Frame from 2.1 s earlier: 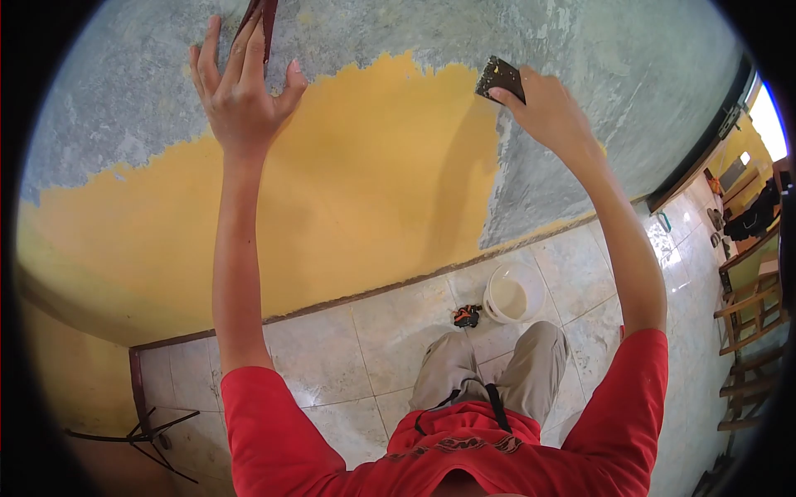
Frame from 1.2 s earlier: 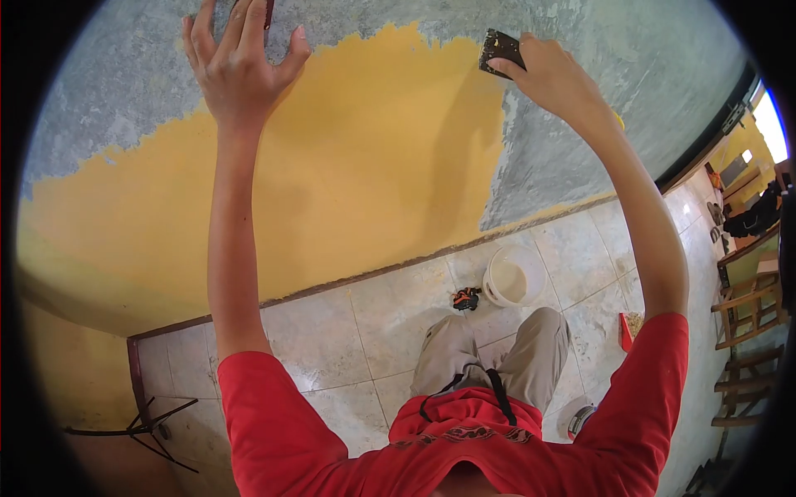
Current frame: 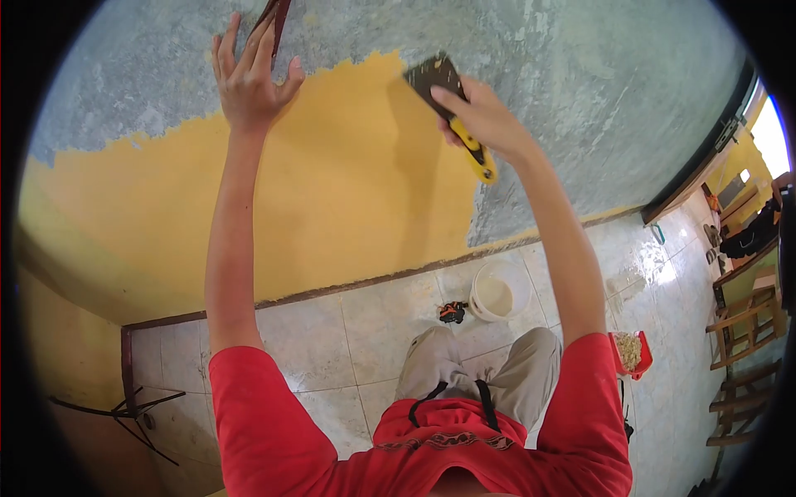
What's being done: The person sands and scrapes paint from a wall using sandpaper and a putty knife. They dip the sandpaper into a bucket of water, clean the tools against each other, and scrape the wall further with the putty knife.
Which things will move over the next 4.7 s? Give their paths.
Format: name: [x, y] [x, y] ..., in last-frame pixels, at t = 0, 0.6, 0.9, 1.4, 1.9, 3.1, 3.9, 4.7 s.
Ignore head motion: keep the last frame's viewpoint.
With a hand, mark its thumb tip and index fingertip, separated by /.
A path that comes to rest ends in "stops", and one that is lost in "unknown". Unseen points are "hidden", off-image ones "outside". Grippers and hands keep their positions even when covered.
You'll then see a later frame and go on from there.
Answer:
putty knife with yellow handle: [454, 114] [493, 118] [497, 80] [491, 77] [487, 84] [485, 166] [500, 84] [498, 85]
folded dark red sandpaper: [274, 21] [276, 12] [273, 22] [276, 40] [277, 50] [274, 30] [273, 52] hidden
right hand: [437, 95]/[444, 108] [470, 118]/[488, 118] [474, 83]/[501, 79] [470, 81]/[502, 77] [466, 80]/[499, 82] [466, 162]/[481, 170] [479, 88]/[501, 70] [474, 87]/[501, 73]

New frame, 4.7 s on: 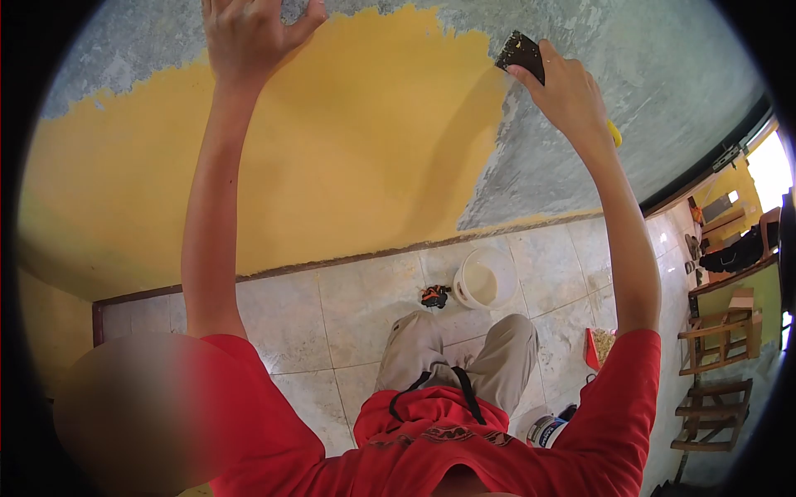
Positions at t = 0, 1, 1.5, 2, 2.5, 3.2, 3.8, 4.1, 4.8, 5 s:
putty knife with yellow handle: [539, 71] [528, 63] [541, 76] [534, 63] [529, 62] [523, 64] [523, 78] [534, 186] [494, 308] [498, 318]
folded dark red sandpaper: hidden hidden outside outside outside outside outside outside [509, 73] [489, 87]
left hand: outside outside outside outside outside outside outside outside [471, 92]/[495, 47] [456, 108]/[496, 71]
right hand: [513, 67]/[543, 58] [501, 64]/[534, 49] [522, 64]/[539, 58] [511, 62]/[535, 55] [509, 60]/[537, 57] [500, 59]/[529, 59] [493, 69]/[516, 76] [520, 174]/[522, 167] [487, 298]/[488, 298] [489, 308]/[490, 308]

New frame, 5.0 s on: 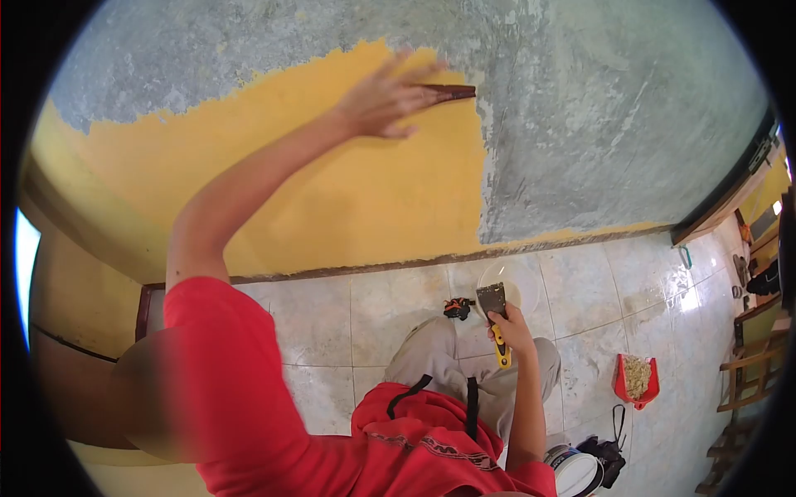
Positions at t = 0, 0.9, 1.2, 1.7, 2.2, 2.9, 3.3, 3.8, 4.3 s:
putty knife with yellow handle: [498, 323] [459, 294] [459, 291] [476, 321] [490, 316] [481, 310] [462, 309] [505, 340] [538, 344]
folded dark red sandpaper: [445, 93] [459, 56] [454, 61] [416, 49] [454, 70] [406, 22] [448, 8] [496, 81] [403, 290]
left hand: [421, 115]/[448, 78] [427, 92]/[455, 58] [411, 88]/[439, 60] [396, 92]/[417, 57] [420, 96]/[458, 75] [396, 55]/[429, 20] [440, 65]/[456, 28] [473, 114]/[477, 74] [410, 313]/[402, 289]
right hand: [488, 312]/[490, 312] [451, 284]/[452, 286] [455, 280]/[457, 283] [470, 309]/[467, 307] [485, 304]/[485, 305] [469, 294]/[471, 297] [457, 300]/[460, 305] [505, 326]/[504, 329] [538, 334]/[540, 335]

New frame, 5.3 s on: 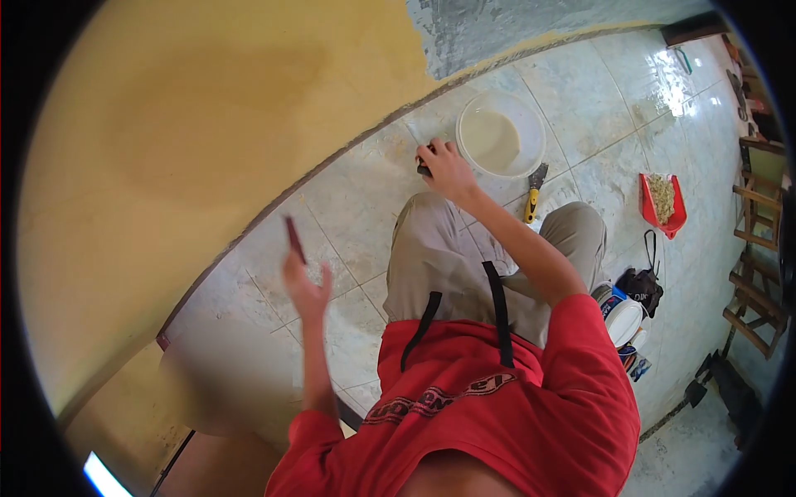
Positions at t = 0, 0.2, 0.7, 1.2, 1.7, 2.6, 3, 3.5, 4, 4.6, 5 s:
folded dark red sandpaper: [295, 240] [132, 206] [54, 181] hidden hidden hidden hidden hidden hidden hidden hidden
black and orange rag: [427, 162] [483, 127] [499, 133] [495, 129] [502, 133] hidden hidden hidden hidden hidden hidden
left hand: [321, 264]/[290, 249] [183, 210]/[130, 210] unknown
right hand: [429, 174]/[425, 156] [467, 139]/[473, 118] [482, 127]/[487, 125] [480, 112]/[492, 119] [495, 121]/[506, 111] unknown

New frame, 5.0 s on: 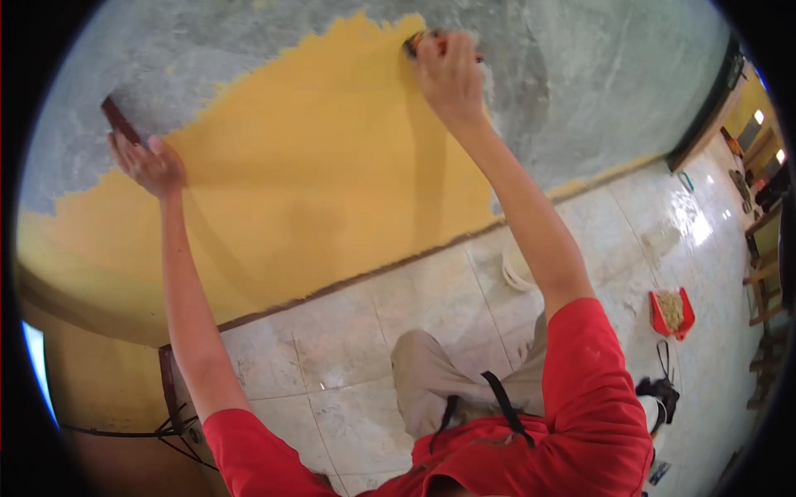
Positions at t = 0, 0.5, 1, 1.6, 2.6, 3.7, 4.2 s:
folded dark red sandpaper: [121, 123] [119, 123] [117, 127] [115, 127] [111, 133] stops
black and orange rag: [430, 46] [469, 91] [266, 67] [346, 81] outside [367, 44] [469, 250]
left hand: [153, 131]/[123, 120] [154, 131]/[124, 123] [142, 142]/[123, 123] [143, 138]/[120, 126] [140, 142]/[115, 134] stops
right hand: [437, 52]/[454, 42] [457, 87]/[468, 75] [267, 87]/[259, 84] [347, 92]/[337, 86] outside [357, 64]/[351, 57] [462, 254]/[465, 245]

